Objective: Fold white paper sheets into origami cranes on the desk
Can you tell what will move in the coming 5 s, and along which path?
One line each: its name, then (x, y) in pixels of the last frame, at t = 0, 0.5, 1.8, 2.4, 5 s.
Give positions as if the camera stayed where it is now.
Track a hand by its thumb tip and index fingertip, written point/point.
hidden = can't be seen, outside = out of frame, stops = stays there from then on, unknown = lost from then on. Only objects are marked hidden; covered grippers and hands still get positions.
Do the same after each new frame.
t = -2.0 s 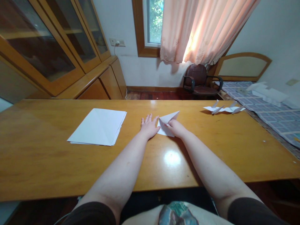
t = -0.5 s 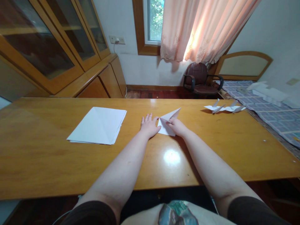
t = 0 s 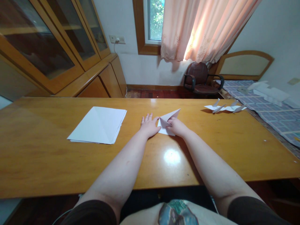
right hand: (167, 127)/(165, 127) (167, 129)/(165, 127) (170, 135)/(165, 132) (169, 140)/(166, 131) unknown

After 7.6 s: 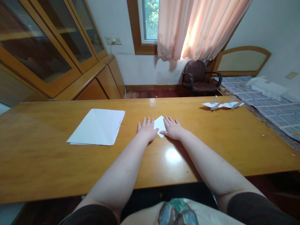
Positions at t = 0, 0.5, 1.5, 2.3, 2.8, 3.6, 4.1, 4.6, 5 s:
partly folded white origami paper: (160, 126) (159, 124) (161, 122) (161, 122) (164, 130) (167, 134) stops
left hand: (158, 128)/(153, 119) (154, 124)/(149, 119) (162, 131)/(163, 119) (167, 136)/(168, 126) (160, 122)/(160, 118) (165, 126)/(167, 122) stops
right hand: (160, 132)/(163, 118) (158, 130)/(163, 117) (167, 115)/(167, 118) (169, 119)/(169, 118) (166, 121)/(166, 121) stops

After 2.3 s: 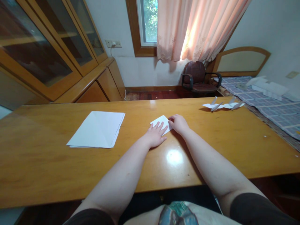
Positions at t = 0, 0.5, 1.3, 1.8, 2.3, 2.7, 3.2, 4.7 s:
partly folded white origami paper: (161, 124) (165, 131) (167, 136) (167, 135) (167, 135) (168, 135) (169, 135) (161, 132)
left hand: (167, 138)/(168, 127) (160, 124)/(160, 120) (165, 128)/(167, 123) (165, 127)/(167, 123) (165, 126)/(169, 122) (165, 126)/(168, 122) (166, 127)/(169, 124) (158, 120)/(158, 121)
right hand: (170, 121)/(169, 120) (166, 123)/(166, 123) (166, 122)/(166, 124) (166, 122)/(164, 123) (166, 123)/(165, 124) (166, 122)/(165, 123) (167, 123)/(166, 124) (165, 127)/(165, 124)

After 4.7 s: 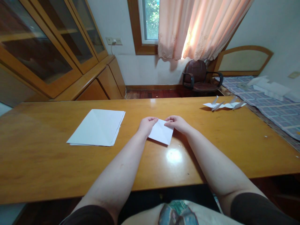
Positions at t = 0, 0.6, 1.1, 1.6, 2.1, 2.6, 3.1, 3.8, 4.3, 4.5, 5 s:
left hand: (159, 119)/(158, 120) (157, 119)/(158, 121) (169, 136)/(165, 123) unknown
right hand: (165, 126)/(165, 123) (165, 121)/(167, 127) (168, 125)/(170, 124) (173, 126)/(175, 125) (173, 120)/(175, 120) (166, 121)/(170, 122) (173, 126)/(176, 125) (172, 123)/(173, 124) (171, 128)/(172, 126) (170, 127)/(171, 126) (169, 126)/(170, 125)

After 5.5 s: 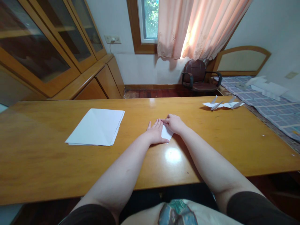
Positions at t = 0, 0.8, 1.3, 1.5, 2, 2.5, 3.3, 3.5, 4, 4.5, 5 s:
partly folded white origami paper: (166, 131) (167, 130) (166, 131) (166, 131) (166, 130) (166, 130) (161, 128) (161, 128) (161, 127) (160, 126) (161, 125)
right hand: (162, 123)/(161, 120) (181, 131)/(181, 131) (168, 123)/(166, 123) (165, 121)/(163, 121) (168, 122)/(167, 123) (181, 130)/(179, 130) (166, 126)/(168, 124) (165, 126)/(167, 124) (165, 124)/(163, 125) (163, 129)/(162, 123) (165, 125)/(162, 122)

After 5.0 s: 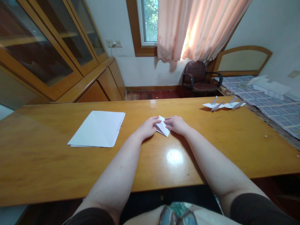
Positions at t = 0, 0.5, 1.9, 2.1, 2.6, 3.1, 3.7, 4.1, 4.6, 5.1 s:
left hand: (154, 127)/(162, 122) (157, 128)/(158, 129) (158, 130)/(163, 126) (158, 133)/(161, 128) (157, 125)/(155, 129) (155, 126)/(153, 126) (167, 136)/(167, 126) stops
right hand: (166, 126)/(163, 123) (165, 133)/(162, 124) (170, 124)/(169, 124) (170, 125)/(169, 125) (167, 125)/(167, 126) (167, 125)/(169, 126) (167, 125)/(170, 126) (172, 122)/(173, 122) (170, 124)/(172, 124) (169, 126)/(168, 125)

